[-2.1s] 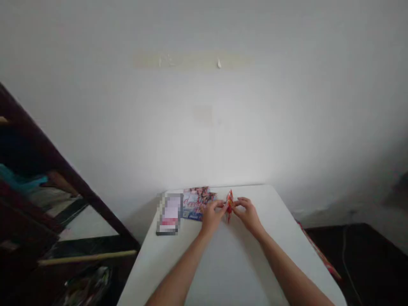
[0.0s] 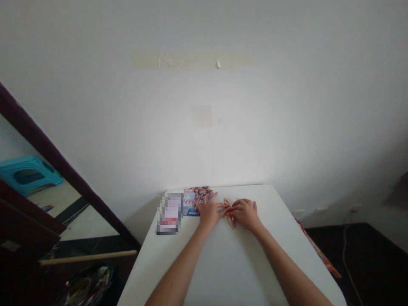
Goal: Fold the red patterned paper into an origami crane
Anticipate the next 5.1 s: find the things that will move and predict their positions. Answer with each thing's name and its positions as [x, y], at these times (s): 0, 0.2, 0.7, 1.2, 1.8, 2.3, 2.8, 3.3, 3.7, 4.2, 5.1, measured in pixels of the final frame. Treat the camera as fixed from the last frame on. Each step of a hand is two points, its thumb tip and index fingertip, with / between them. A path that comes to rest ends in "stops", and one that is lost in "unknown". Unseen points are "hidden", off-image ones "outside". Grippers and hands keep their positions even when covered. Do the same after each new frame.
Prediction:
left hand: [228, 210]/[227, 207] [228, 210]/[226, 205] [227, 211]/[225, 200] [224, 208]/[219, 203] [226, 213]/[224, 211] [225, 213]/[224, 211] [225, 213]/[224, 212] [226, 212]/[226, 212] [226, 212]/[225, 210] [225, 213]/[229, 211] [230, 214]/[231, 211]
right hand: [231, 213]/[229, 211] [231, 214]/[229, 211] [232, 213]/[230, 211] [233, 212]/[234, 209] [238, 208]/[237, 210] [238, 210]/[237, 211] [238, 210]/[237, 212] [239, 208]/[238, 210] [239, 206]/[239, 210] [237, 208]/[238, 211] [235, 208]/[237, 207]

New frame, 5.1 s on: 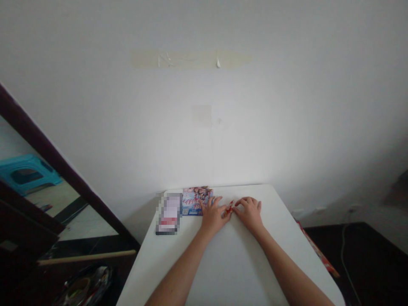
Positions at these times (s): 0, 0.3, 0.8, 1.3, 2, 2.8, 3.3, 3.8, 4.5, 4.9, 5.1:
left hand: [230, 214]/[230, 211] [228, 214]/[228, 212] [227, 212]/[227, 208] [226, 213]/[228, 211] [227, 212]/[226, 209] [227, 212]/[225, 203] [227, 212]/[225, 202] [226, 212]/[226, 204] [228, 213]/[225, 201] [226, 213]/[224, 201] [221, 208]/[220, 200]

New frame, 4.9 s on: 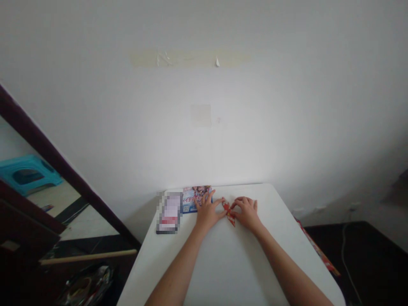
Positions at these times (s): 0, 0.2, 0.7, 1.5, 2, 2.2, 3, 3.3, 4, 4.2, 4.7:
red patterned origami paper: [228, 211] [230, 213] [232, 216] stops
left hand: [225, 212]/[223, 200] [220, 207]/[220, 199] [217, 209]/[219, 210] [218, 207]/[221, 209] [218, 208]/[219, 207] [218, 207]/[219, 207] [222, 212]/[223, 211] stops
right hand: [231, 212]/[231, 208] [232, 213]/[231, 210] [235, 214]/[234, 214] [236, 216]/[234, 214] [239, 217]/[227, 213] stops

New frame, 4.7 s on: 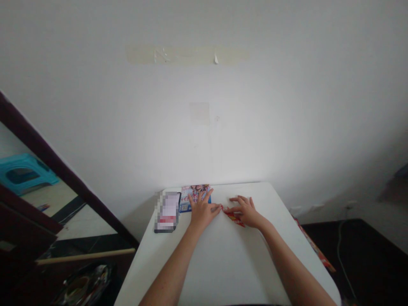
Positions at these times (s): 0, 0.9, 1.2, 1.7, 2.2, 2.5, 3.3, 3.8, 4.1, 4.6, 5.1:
red patterned origami paper: [232, 217] [231, 215] [230, 214] [230, 213] [230, 215] [229, 215] [227, 215] [227, 215] [227, 215] stops
left hand: [221, 208]/[220, 207] [222, 210]/[223, 207] [224, 212]/[224, 207] [222, 209]/[222, 202] [226, 215]/[227, 208] [224, 210]/[223, 203] [223, 206]/[223, 199] [223, 205]/[223, 199] [223, 209]/[223, 199] [224, 212]/[224, 204] [226, 224]/[223, 203]
right hand: [238, 216]/[226, 212] [236, 215]/[228, 210] [234, 214]/[230, 212] [234, 215]/[231, 213] [231, 215]/[230, 213] [231, 216]/[230, 213] [228, 209]/[229, 210] [230, 221]/[228, 210] [231, 223]/[227, 210] [228, 214]/[228, 212] [228, 222]/[227, 211]

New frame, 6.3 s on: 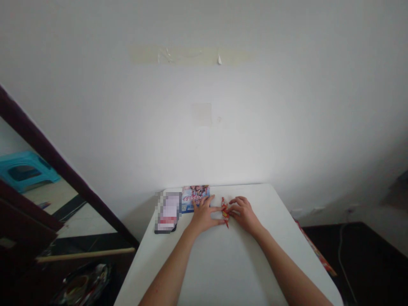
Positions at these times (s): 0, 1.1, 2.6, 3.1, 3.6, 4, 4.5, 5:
left hand: [225, 224]/[223, 209] [225, 213]/[225, 215] [223, 209]/[224, 211] stops

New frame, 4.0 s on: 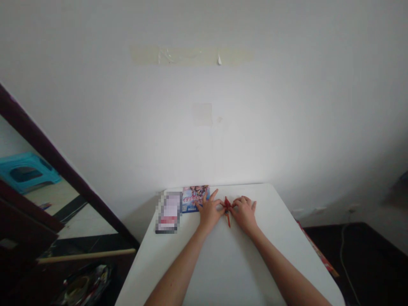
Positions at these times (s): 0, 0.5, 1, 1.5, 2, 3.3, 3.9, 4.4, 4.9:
left hand: [225, 210]/[225, 208] [224, 209]/[225, 208] [225, 209]/[225, 206] [225, 209]/[227, 204] [226, 209]/[229, 204] [226, 209]/[222, 197] [225, 210]/[221, 194] [224, 212]/[223, 209] [222, 211]/[222, 211]

